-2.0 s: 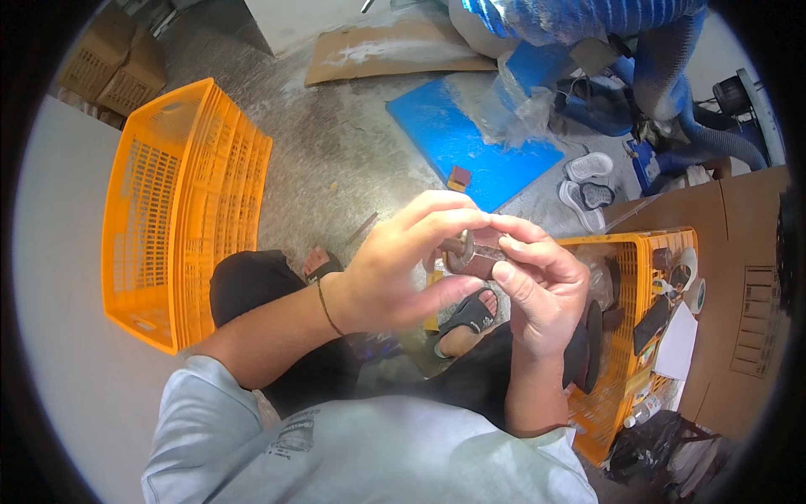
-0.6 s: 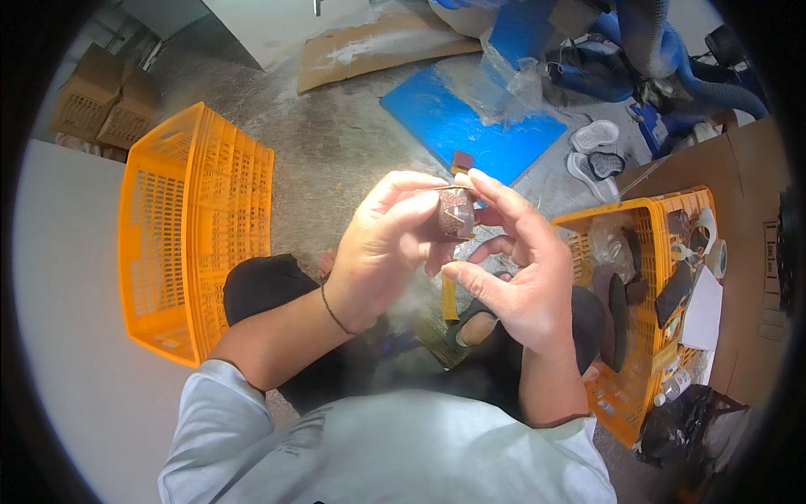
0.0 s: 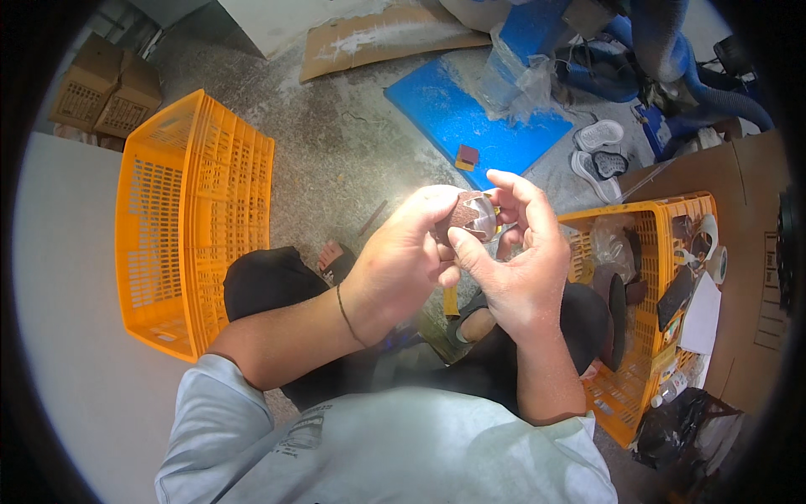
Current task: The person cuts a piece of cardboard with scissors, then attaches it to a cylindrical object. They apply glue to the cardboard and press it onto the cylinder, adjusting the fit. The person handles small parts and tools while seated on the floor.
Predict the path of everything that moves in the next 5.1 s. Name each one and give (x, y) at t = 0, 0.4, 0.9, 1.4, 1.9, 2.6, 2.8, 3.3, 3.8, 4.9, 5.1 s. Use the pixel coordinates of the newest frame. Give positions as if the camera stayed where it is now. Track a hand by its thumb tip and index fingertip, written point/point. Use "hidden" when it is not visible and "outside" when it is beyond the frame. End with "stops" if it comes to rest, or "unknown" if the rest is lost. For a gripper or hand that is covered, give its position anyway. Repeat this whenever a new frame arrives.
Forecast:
sandpaper-wrapped metal cylinder: (466, 219) (464, 218) (465, 222) (457, 216) (463, 218) (420, 204) (445, 223) (510, 250) (489, 247) (432, 267) (423, 267)
small white glue bottle: (686, 257) (686, 257) (686, 257) (686, 257) (686, 257) (686, 257) (686, 257) (693, 259) (697, 259) (518, 316) (465, 293)
left hand: (447, 199)/(474, 193) (442, 193)/(479, 188) (440, 188)/(486, 196) (433, 185)/(477, 194) (434, 185)/(479, 194) (394, 193)/(409, 168) (419, 224)/(432, 192) (472, 255)/(498, 224) (451, 228)/(470, 211) (427, 294)/(433, 258) (413, 290)/(418, 256)
right hand: (456, 233)/(491, 174) (451, 240)/(490, 172) (457, 247)/(493, 179) (470, 248)/(492, 189) (482, 236)/(499, 191) (642, 265)/(658, 241) (681, 293)/(693, 297) (678, 256)/(684, 258) (686, 256)/(689, 260) (529, 305)/(544, 258) (497, 293)/(512, 250)

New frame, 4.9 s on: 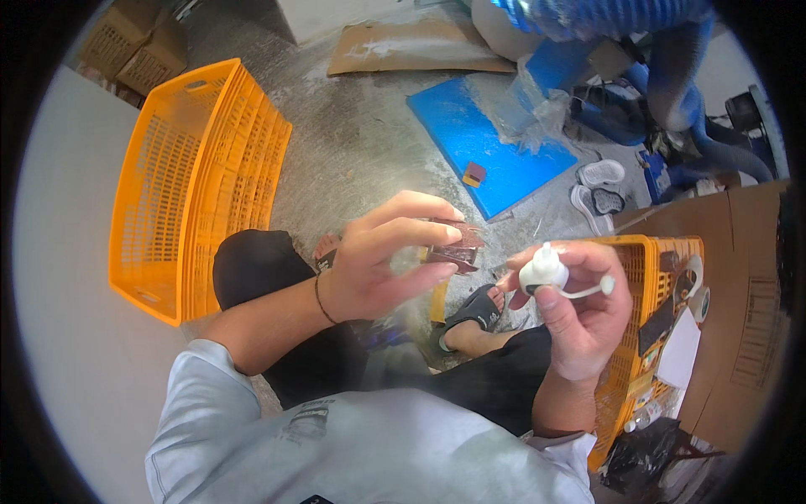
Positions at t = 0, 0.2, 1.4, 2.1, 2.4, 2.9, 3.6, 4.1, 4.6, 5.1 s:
sandpaper-wrapped metal cylinder: (453, 247) (444, 247) (442, 232) (454, 233) (447, 232) (454, 238) (436, 215) (444, 226) (444, 234) (449, 237)
small white glue bottle: (544, 271) (503, 255) (506, 261) (506, 236) (513, 248) (535, 273) (554, 229) (517, 238) (490, 257) (479, 255)
left hand: (442, 273)/(459, 237) (429, 269)/(444, 235) (443, 249)/(443, 214) (454, 261)/(463, 204) (446, 261)/(455, 207) (437, 267)/(452, 224) (414, 208)/(430, 184) (431, 249)/(442, 205) (436, 262)/(453, 222) (439, 264)/(457, 228)
right hand: (540, 284)/(555, 247) (510, 275)/(526, 240) (455, 250)/(488, 257) (475, 246)/(510, 248) (465, 246)/(498, 252) (469, 264)/(507, 266) (543, 237)/(552, 210) (509, 252)/(513, 217) (490, 274)/(500, 246) (483, 273)/(493, 247)

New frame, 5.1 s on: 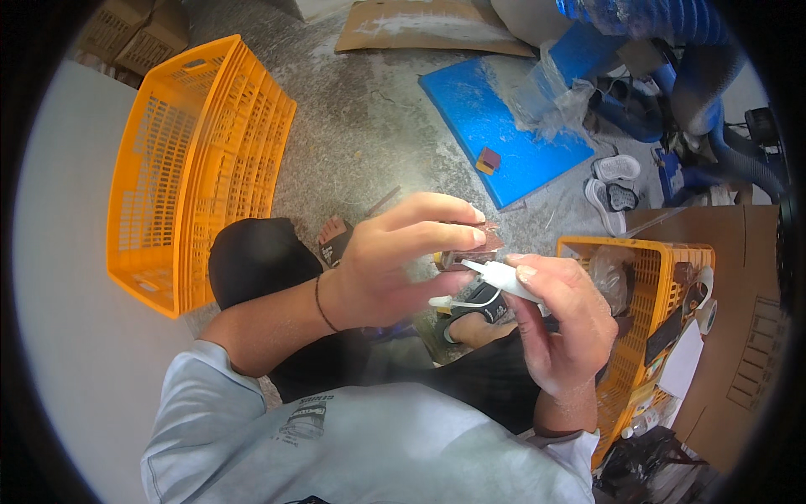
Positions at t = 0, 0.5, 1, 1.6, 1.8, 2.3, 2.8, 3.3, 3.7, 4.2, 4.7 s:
small white glue bottle: (508, 280) (504, 277) (503, 277) (497, 274) (497, 275) (499, 278) (506, 280) (520, 280) (553, 281) (552, 275) (555, 269)
left hand: (456, 275)/(481, 241) (470, 286)/(485, 243) (474, 289)/(487, 244) (474, 282)/(487, 242) (472, 282)/(490, 241) (476, 287)/(490, 245) (461, 280)/(482, 248) (459, 278)/(482, 242) (453, 272)/(470, 231) (468, 277)/(480, 229) (473, 280)/(485, 236)
right hand: (506, 292)/(521, 268) (501, 290)/(515, 267) (504, 288)/(514, 268) (503, 288)/(508, 267) (504, 289)/(509, 268) (505, 291)/(512, 273) (515, 294)/(522, 277) (524, 294)/(534, 277) (543, 297)/(560, 273) (487, 277)/(527, 281) (498, 267)/(524, 280)

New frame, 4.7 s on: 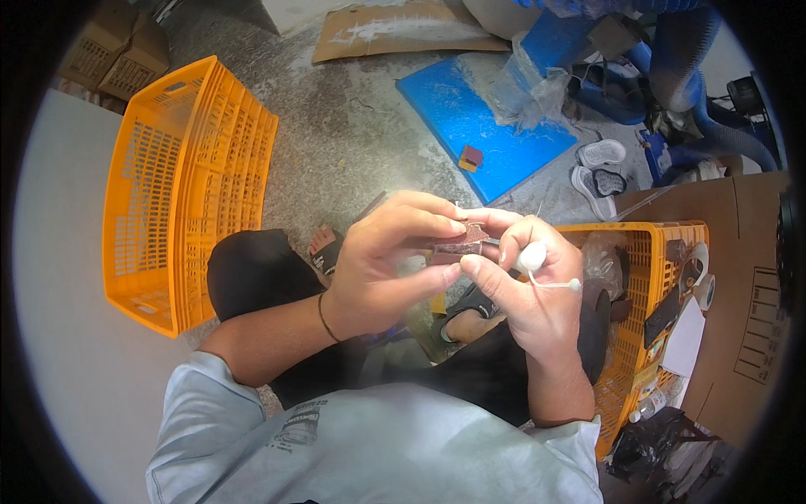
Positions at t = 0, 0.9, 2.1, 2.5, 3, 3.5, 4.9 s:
sandpaper-wrapped metal cylinder: (458, 243) (456, 240) (485, 204) (478, 200) (473, 202) (479, 224) (485, 230)
small white glue bottle: (531, 257) (524, 250) (558, 216) (549, 207) (536, 199) (559, 236) (563, 259)
left hand: (451, 275)/(457, 231) (439, 261)/(454, 230) (473, 223)/(485, 190) (468, 219)/(478, 188) (465, 209)/(471, 179) (462, 247)/(480, 214) (465, 256)/(487, 231)
right hand: (472, 260)/(501, 271) (469, 255)/(501, 269) (497, 220)/(531, 229) (490, 217)/(524, 222) (481, 214)/(513, 223) (498, 245)/(524, 251) (489, 264)/(530, 265)

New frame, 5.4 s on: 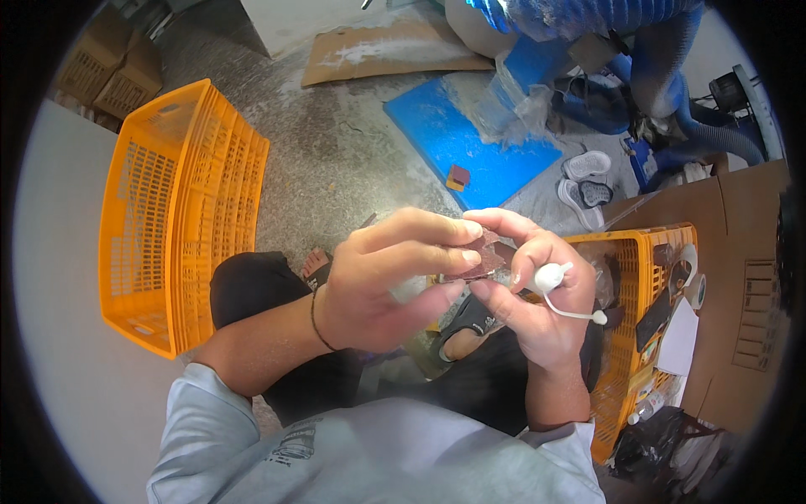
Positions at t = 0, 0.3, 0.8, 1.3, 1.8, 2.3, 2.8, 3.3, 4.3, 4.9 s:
small white glue bottle: (548, 278) (547, 282) (546, 283) (546, 282) (546, 281) (539, 262) (533, 255) (543, 276) (539, 275) (537, 280)
left hand: (450, 280)/(471, 262) (451, 281)/(471, 267) (454, 280)/(471, 265) (445, 284)/(476, 263) (440, 282)/(470, 259) (441, 272)/(467, 244) (439, 269)/(464, 242) (441, 282)/(470, 258) (434, 278)/(465, 249) (432, 278)/(471, 252)

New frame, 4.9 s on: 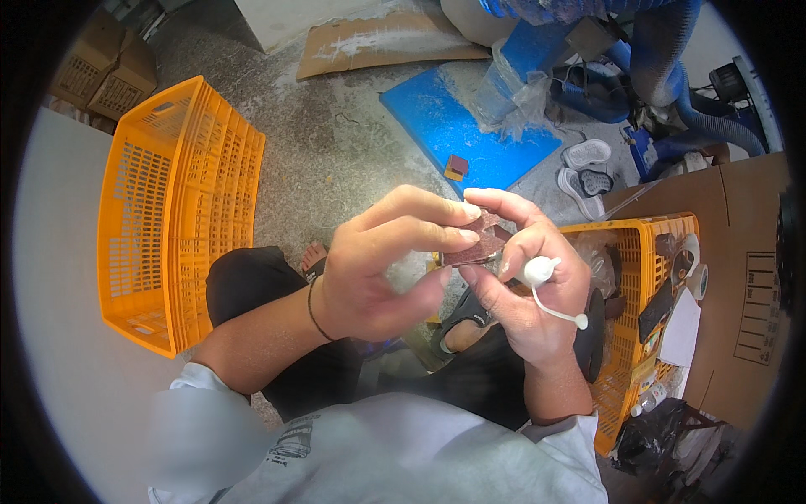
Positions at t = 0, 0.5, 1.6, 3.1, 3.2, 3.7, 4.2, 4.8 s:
sandpaper-wrapped metal cylinder: (475, 239) (475, 240) (467, 238) (472, 229) (470, 227) (464, 227) (474, 250) (483, 205)
small white glue bottle: (538, 271) (543, 264) (546, 256) (534, 231) (533, 229) (528, 227) (523, 243) (507, 258)
left hand: (429, 270)/(469, 243) (435, 270)/(468, 246) (433, 265)/(464, 235) (438, 250)/(476, 229) (435, 249)/(473, 227) (442, 262)/(469, 195) (463, 284)/(473, 207) (477, 221)/(492, 183)
right hand: (467, 271)/(507, 273) (465, 273)/(518, 270) (477, 269)/(518, 264) (472, 237)/(508, 243) (472, 237)/(506, 243) (475, 244)/(510, 244) (485, 260)/(505, 219) (466, 248)/(501, 232)

